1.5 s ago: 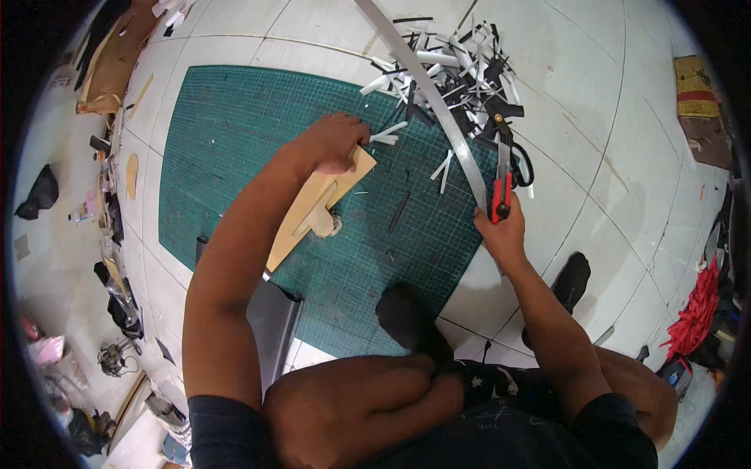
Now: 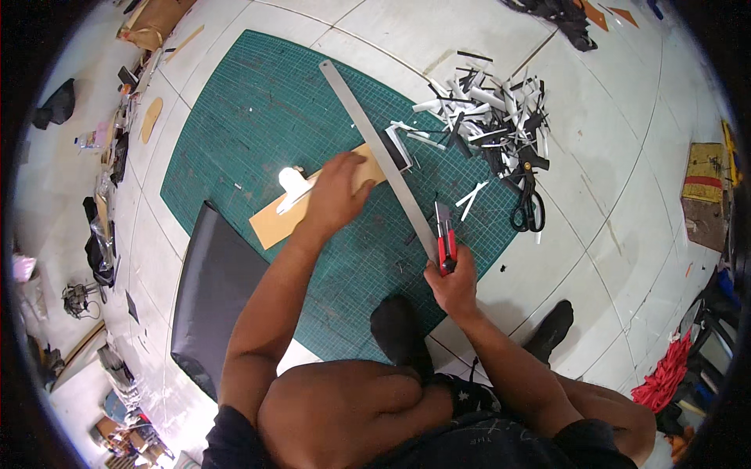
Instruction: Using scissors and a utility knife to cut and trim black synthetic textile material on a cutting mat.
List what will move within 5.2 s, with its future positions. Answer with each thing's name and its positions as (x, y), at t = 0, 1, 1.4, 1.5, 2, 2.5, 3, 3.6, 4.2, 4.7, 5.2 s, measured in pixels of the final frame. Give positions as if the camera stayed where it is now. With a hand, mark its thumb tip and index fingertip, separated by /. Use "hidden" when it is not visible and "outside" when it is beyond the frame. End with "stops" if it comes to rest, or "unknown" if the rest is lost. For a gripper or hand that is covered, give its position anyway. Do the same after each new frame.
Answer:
long steel ruler: (383, 158) (386, 175) (388, 176) (388, 176) (391, 176) (391, 178) (393, 181) (391, 179) (397, 181) (390, 179) (391, 179)
red utility knife: (446, 239) (428, 260) (431, 258) (431, 257) (434, 254) (434, 255) (416, 174) (390, 153) (422, 206) (390, 152) (393, 153)
left hand: (365, 181)/(356, 159) (381, 184)/(368, 147) (380, 184)/(368, 146) (380, 184)/(368, 146) (384, 182)/(368, 143) (384, 184)/(365, 133) (386, 183)/(363, 131) (382, 181)/(359, 124) (388, 184)/(360, 124) (384, 181)/(360, 125) (384, 178)/(360, 125)
right hand: (430, 263)/(446, 256) (423, 271)/(438, 261) (424, 270)/(438, 260) (424, 270)/(438, 260) (426, 270)/(441, 259) (425, 270)/(441, 259) (418, 202)/(432, 197) (388, 175)/(403, 166) (423, 228)/(437, 220) (390, 177)/(406, 168) (392, 175)/(408, 168)

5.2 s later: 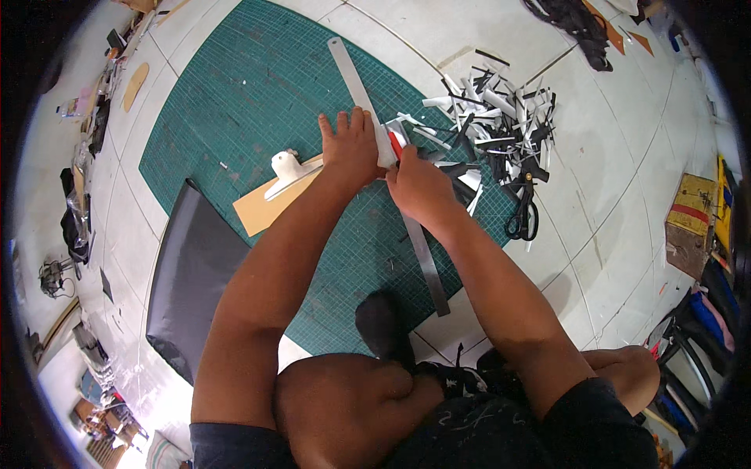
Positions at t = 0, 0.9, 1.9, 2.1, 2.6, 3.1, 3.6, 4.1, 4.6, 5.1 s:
red utility knife: (395, 145) (422, 174) (420, 201) (420, 164) (435, 167) (395, 151) (423, 190) (395, 153) (418, 210) (434, 192)
right hand: (393, 169)/(409, 162) (417, 201)/(434, 196) (418, 225)/(432, 217) (411, 195)/(426, 189) (427, 187)/(440, 182) (390, 175)/(404, 169) (420, 217)/(434, 211) (389, 178)/(404, 170) (419, 234)/(433, 226) (430, 210)/(442, 207)

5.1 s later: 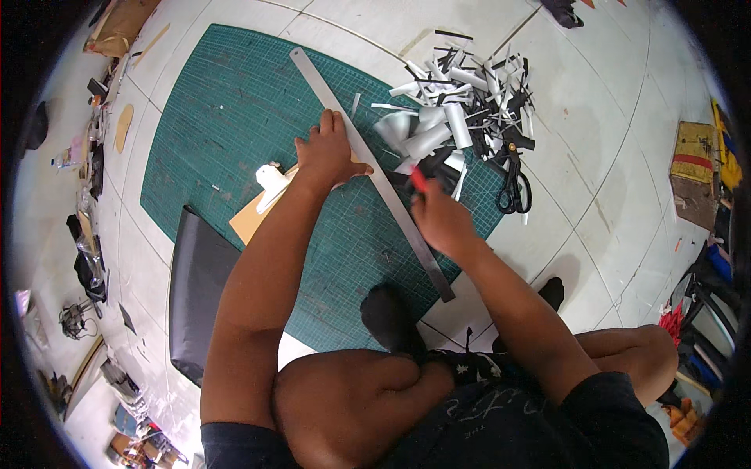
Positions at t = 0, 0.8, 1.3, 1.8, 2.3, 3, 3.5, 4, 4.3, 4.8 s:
long steel ruler: (377, 174) (375, 175) (422, 89) (587, 134) (595, 146) (583, 145) stops
red utility knife: (418, 178) (425, 136) (493, 152) (601, 190) (606, 182) (599, 206) (599, 206) (599, 206) hidden hidden
long tan cardboard template: (277, 196) (277, 196) (277, 196) (310, 180) (313, 181) (330, 197) (392, 195) (374, 303) (299, 361) (268, 447)
metal bulldog clip: (271, 183) (271, 183) (271, 183) (274, 183) (276, 185) (299, 204) (310, 212) (322, 221) (375, 177) (373, 166)
stack of black fabric pieces: hidden hidden hidden hidden hidden (352, 143) (290, 178) (281, 392) (261, 431) (245, 464)
left hand: (368, 174)/(335, 112) (365, 173)/(335, 114) (290, 150)/(278, 129) (268, 197)/(254, 179) (287, 208)/(266, 182) (293, 238)/(285, 206) (340, 282)/(330, 267) (368, 339)/(355, 315) (324, 403)/(307, 380) (266, 452)/(262, 443)
right hand: (420, 197)/(433, 192) (411, 157)/(429, 154) (474, 173)/(492, 156) (578, 195)/(588, 201) (593, 183)/(601, 195) (509, 140)/(523, 122) (305, 257)/(324, 236) (324, 124)/(334, 154) (366, 118)/(386, 118) (374, 118)/(392, 115)

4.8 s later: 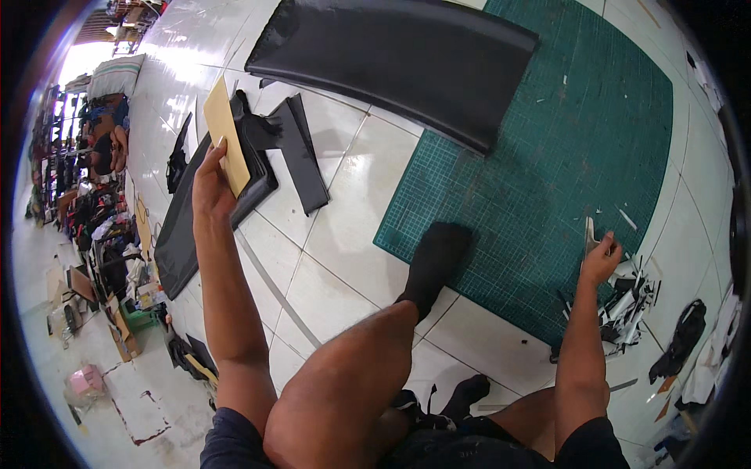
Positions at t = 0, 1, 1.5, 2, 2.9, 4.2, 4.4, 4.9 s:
long tan cardboard template: (225, 138) (296, 155) (295, 154) (293, 156) (261, 241) (260, 224) stops
stack of black fabric pieces: (256, 129) (294, 129) (282, 142) (282, 142) (282, 142) (283, 145) (289, 144) (297, 127)
left hand: (223, 140)/(233, 130) (305, 181)/(300, 175) (305, 179)/(294, 178) (298, 178)/(285, 178) (270, 259)/(271, 255) (312, 170)/(308, 176) (315, 169)/(313, 175) (334, 174)/(336, 160)
right hand: (611, 231)/(606, 240) (614, 234)/(611, 245) (613, 233)/(611, 244) (613, 232)/(612, 242) (608, 229)/(607, 239) (613, 232)/(608, 243) (613, 232)/(610, 242) (551, 219)/(552, 212)

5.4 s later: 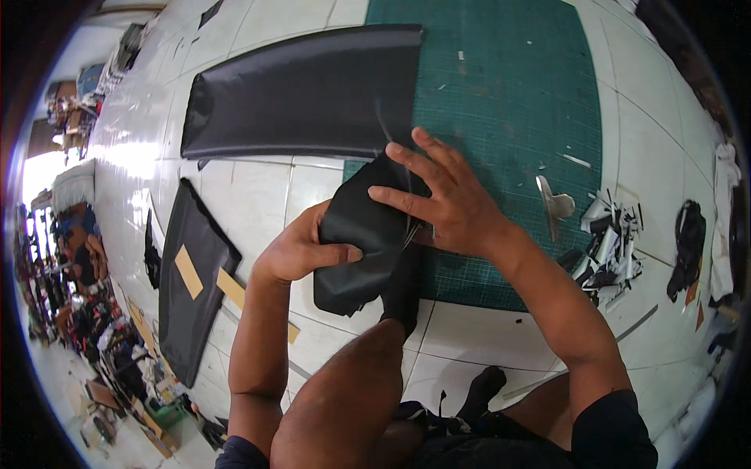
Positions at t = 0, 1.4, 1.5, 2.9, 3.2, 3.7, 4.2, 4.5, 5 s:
stack of black fabric pieces: (364, 234) (630, 311) (630, 307) (602, 212) (621, 201) (667, 220) (661, 294) (663, 309) (668, 358)
long tangled black fabric strip: (686, 249) (686, 249) (686, 249) (686, 249) (686, 249) (686, 249) (686, 249) (688, 257) (712, 335)
left hand: (354, 256)/(368, 213) (576, 270)/(590, 257) (577, 268)/(588, 253) (612, 204)/(609, 184) (642, 187)/(629, 177) (681, 232)/(670, 228) (592, 220)/(589, 220) (573, 231)/(571, 229) (625, 320)/(637, 292)
right hand: (407, 224)/(384, 184) (567, 277)/(597, 277) (565, 276)/(590, 280) (630, 204)/(624, 189) (675, 208)/(639, 196) (692, 236)/(670, 222) (666, 237)/(674, 244) (668, 244)/(669, 248) (633, 363)/(639, 362)

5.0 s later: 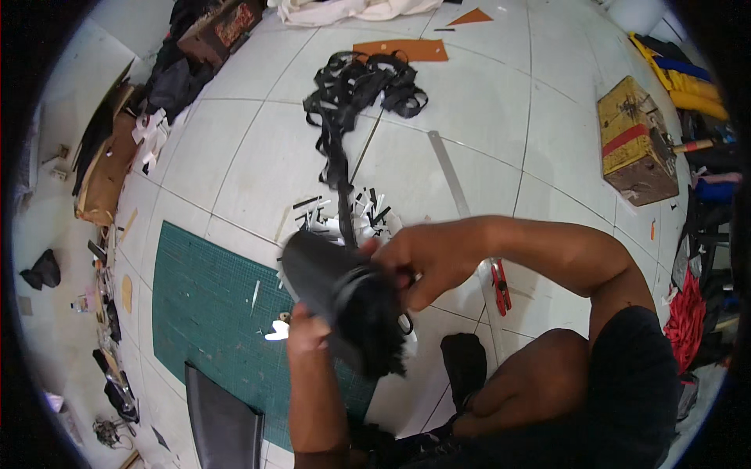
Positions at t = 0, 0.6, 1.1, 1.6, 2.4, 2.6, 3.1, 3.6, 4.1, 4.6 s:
stack of black fabric pieces: (343, 299) (379, 255) (459, 303) (415, 285) (447, 281) (450, 268) (441, 272) (448, 268) (444, 269) (442, 261)
long tangled black fabric strip: (352, 94) (371, 95) (392, 103) (371, 95) (371, 104) (378, 105) (373, 109) (380, 106) (373, 103) (387, 91)
left hand: (338, 323)/(341, 262) (375, 250)/(376, 235) (438, 322)/(434, 295) (420, 284)/(414, 280) (446, 273)/(436, 271) (449, 283)/(438, 285) (441, 288)/(437, 287) (444, 283)/(442, 275) (437, 278)/(433, 273) (436, 282)/(433, 277)
right hand: (404, 303)/(413, 281) (531, 267)/(528, 269) (442, 242)/(438, 234) (453, 304)/(451, 304) (462, 303)/(460, 298) (458, 292)/(460, 284) (453, 277)/(452, 283) (458, 285)/(453, 278) (452, 283)/(445, 271) (445, 282)/(446, 273)

